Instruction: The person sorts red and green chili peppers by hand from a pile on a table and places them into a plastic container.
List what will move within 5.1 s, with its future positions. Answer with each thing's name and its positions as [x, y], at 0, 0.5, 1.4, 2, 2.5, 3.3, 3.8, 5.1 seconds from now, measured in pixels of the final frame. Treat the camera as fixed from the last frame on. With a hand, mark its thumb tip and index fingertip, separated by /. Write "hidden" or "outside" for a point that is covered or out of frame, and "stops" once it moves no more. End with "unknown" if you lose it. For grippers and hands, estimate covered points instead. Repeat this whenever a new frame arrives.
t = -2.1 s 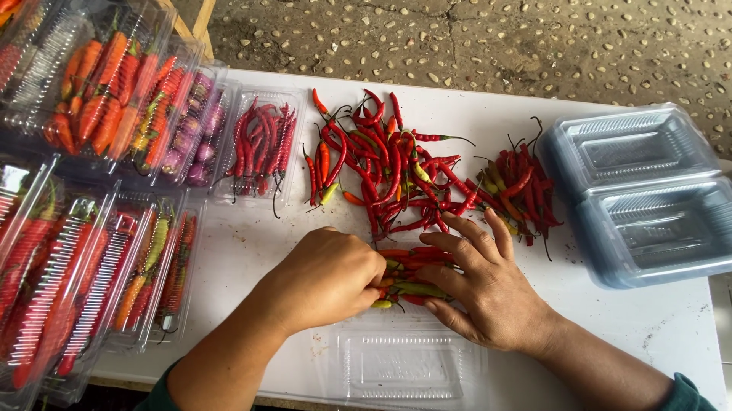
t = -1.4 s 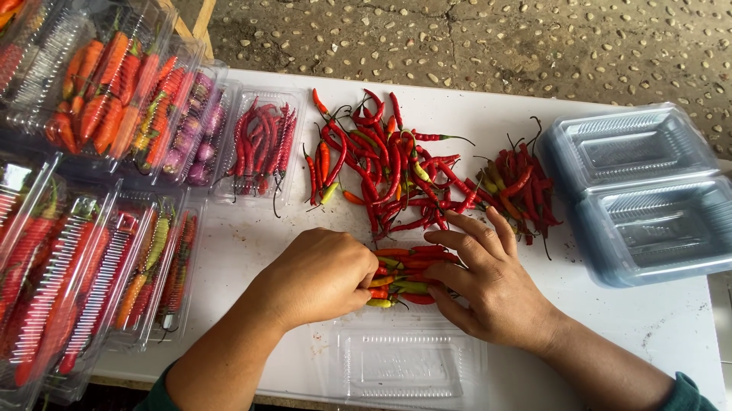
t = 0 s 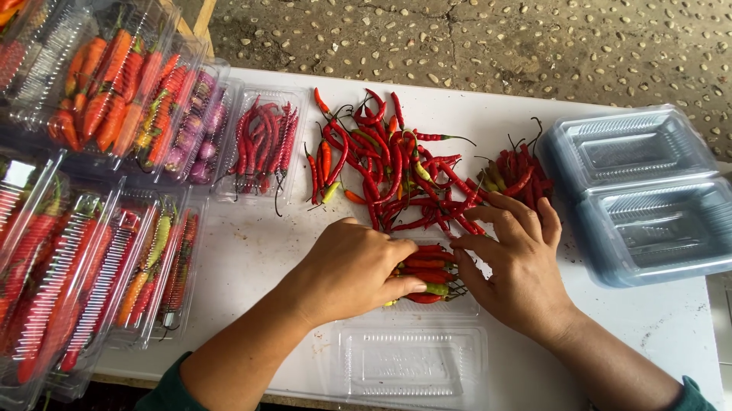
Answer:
left hand: [425, 287]/[399, 269] [424, 295]/[394, 270] [412, 276]/[394, 268] [418, 286]/[395, 266] [421, 290]/[398, 265] [421, 290]/[397, 267] [415, 271]/[393, 271] [411, 263]/[399, 268]
right hand: [463, 256]/[455, 243] [450, 254]/[452, 242] [450, 306]/[446, 304] [449, 289]/[444, 266] [450, 261]/[446, 251] [452, 280]/[450, 273] [455, 281]/[452, 273] [451, 266]/[451, 259]

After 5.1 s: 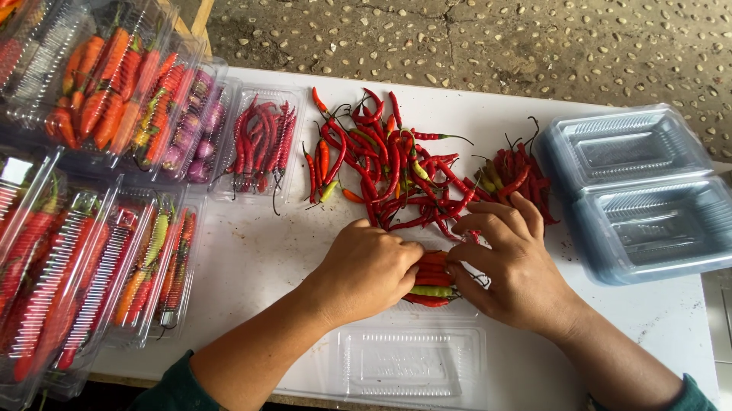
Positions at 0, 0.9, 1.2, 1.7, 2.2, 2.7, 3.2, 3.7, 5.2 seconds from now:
orange-red chili pepper: [324, 159] [324, 159] [325, 153] hidden hidden hidden [401, 194] [423, 278] hidden
left hand: [410, 265]/[399, 270] [328, 184]/[329, 181] [330, 182]/[335, 158] [352, 193]/[351, 181] [353, 198]/[355, 189] [353, 195]/[349, 189] [388, 210]/[377, 213] [406, 280]/[401, 275] [370, 272]/[378, 273]
right hand: [450, 268]/[451, 261] [452, 258]/[454, 245] [453, 260]/[453, 244] [452, 263]/[455, 252] [453, 262]/[457, 250] [452, 261]/[456, 249] [456, 262]/[462, 244] [442, 282]/[436, 266] [435, 272]/[435, 265]

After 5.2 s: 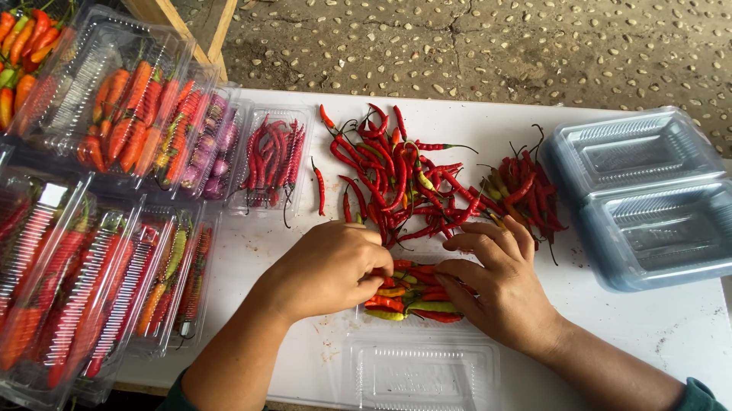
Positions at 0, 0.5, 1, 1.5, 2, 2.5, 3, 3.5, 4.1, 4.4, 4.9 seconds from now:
small yellow-green chili pepper: [359, 218] [359, 218] [359, 218] [359, 218] [360, 215] [382, 202] [445, 268] [427, 267] [429, 261] [423, 265] [420, 270]
left hand: [376, 277]/[384, 278] [389, 283]/[386, 286] [375, 231]/[377, 229] [335, 216]/[340, 225] [367, 225]/[351, 227] [379, 214]/[382, 209] [440, 282]/[448, 266] [439, 282]/[432, 269] [407, 261]/[395, 259] [384, 281]/[381, 280] [389, 274]/[384, 272]
right hand: [439, 276]/[439, 269] [439, 275]/[439, 270] [443, 273]/[447, 268] [444, 274]/[444, 266] [444, 274]/[444, 266] [445, 271]/[446, 265] [436, 290]/[451, 280] [450, 273]/[448, 271] [454, 263]/[456, 261] [446, 268]/[448, 266] [446, 269]/[449, 265]

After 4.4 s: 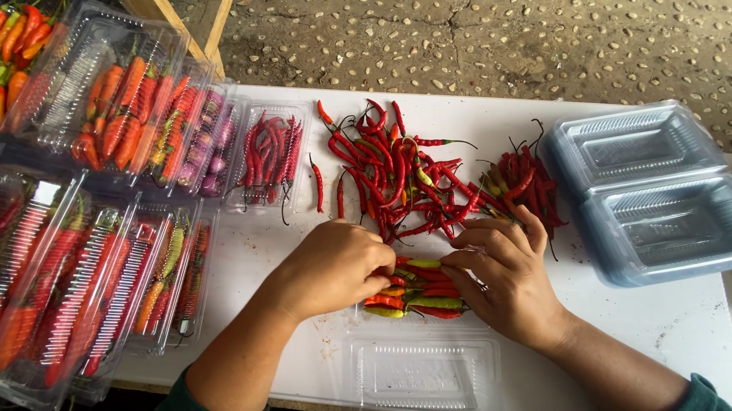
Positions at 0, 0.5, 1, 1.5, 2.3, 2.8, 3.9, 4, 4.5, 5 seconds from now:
small yellow-green chili pepper: [423, 263] [420, 267] [420, 267] [420, 267] [420, 267] [420, 267] [412, 277] [410, 281] hidden hidden
left hand: [384, 278]/[381, 277] [389, 271]/[384, 270] [388, 271]/[383, 268] [386, 271]/[374, 264] [375, 272]/[370, 273] [391, 269]/[370, 267] [390, 266]/[372, 262] [391, 266]/[372, 266] [384, 272]/[375, 271] [389, 306]/[370, 291]
right hand: [446, 266]/[448, 264] [446, 266]/[449, 262] [443, 270]/[447, 264] [439, 275]/[439, 267] [440, 276]/[439, 266] [438, 275]/[439, 266] [431, 282]/[432, 272] [430, 283]/[431, 275] [461, 262]/[465, 259] [442, 292]/[443, 287]

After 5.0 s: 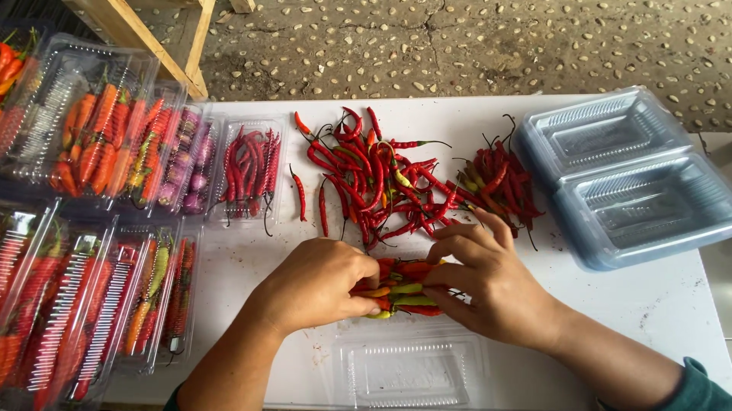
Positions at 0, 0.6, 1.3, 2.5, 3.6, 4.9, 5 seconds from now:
left hand: [376, 309]/[357, 296] [381, 316]/[354, 298] [356, 288]/[347, 286] [389, 286]/[368, 285] [354, 231]/[346, 224] [427, 282]/[404, 285] [414, 274]/[391, 281]
right hand: [424, 292]/[425, 287] [406, 288]/[408, 295] [413, 277]/[409, 274] [423, 268]/[427, 264] [427, 278]/[431, 249] [423, 281]/[431, 268] [436, 270]/[437, 269]

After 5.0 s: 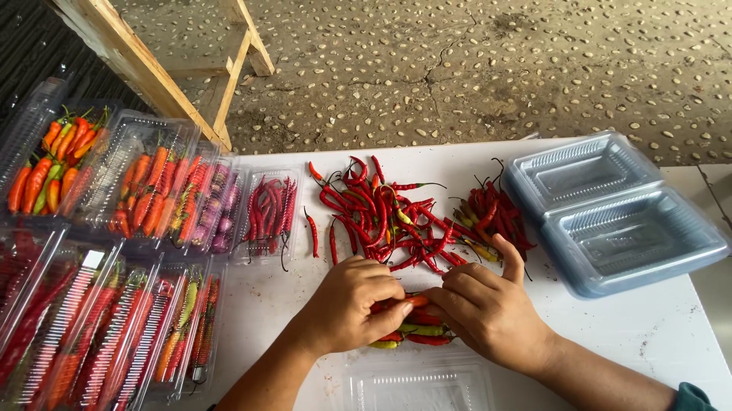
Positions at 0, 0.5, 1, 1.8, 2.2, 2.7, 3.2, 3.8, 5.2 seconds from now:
short orange chili pepper: [414, 301] [415, 298] [408, 294] [416, 291] [416, 287] [411, 280] [416, 292] [415, 292] [419, 299]
left hand: [412, 302]/[392, 309] [422, 308]/[414, 296] [410, 301]/[405, 294] [416, 297]/[413, 289] [410, 295]/[418, 280] [401, 278]/[413, 271] [416, 291]/[408, 294] [409, 298]/[374, 296] [401, 289]/[407, 284]
right hand: [433, 299]/[434, 298] [436, 296]/[428, 290] [436, 289]/[432, 281] [424, 304]/[431, 288] [437, 289]/[429, 284] [435, 288]/[439, 289] [435, 294]/[426, 286] [435, 292]/[431, 290] [439, 287]/[441, 278]

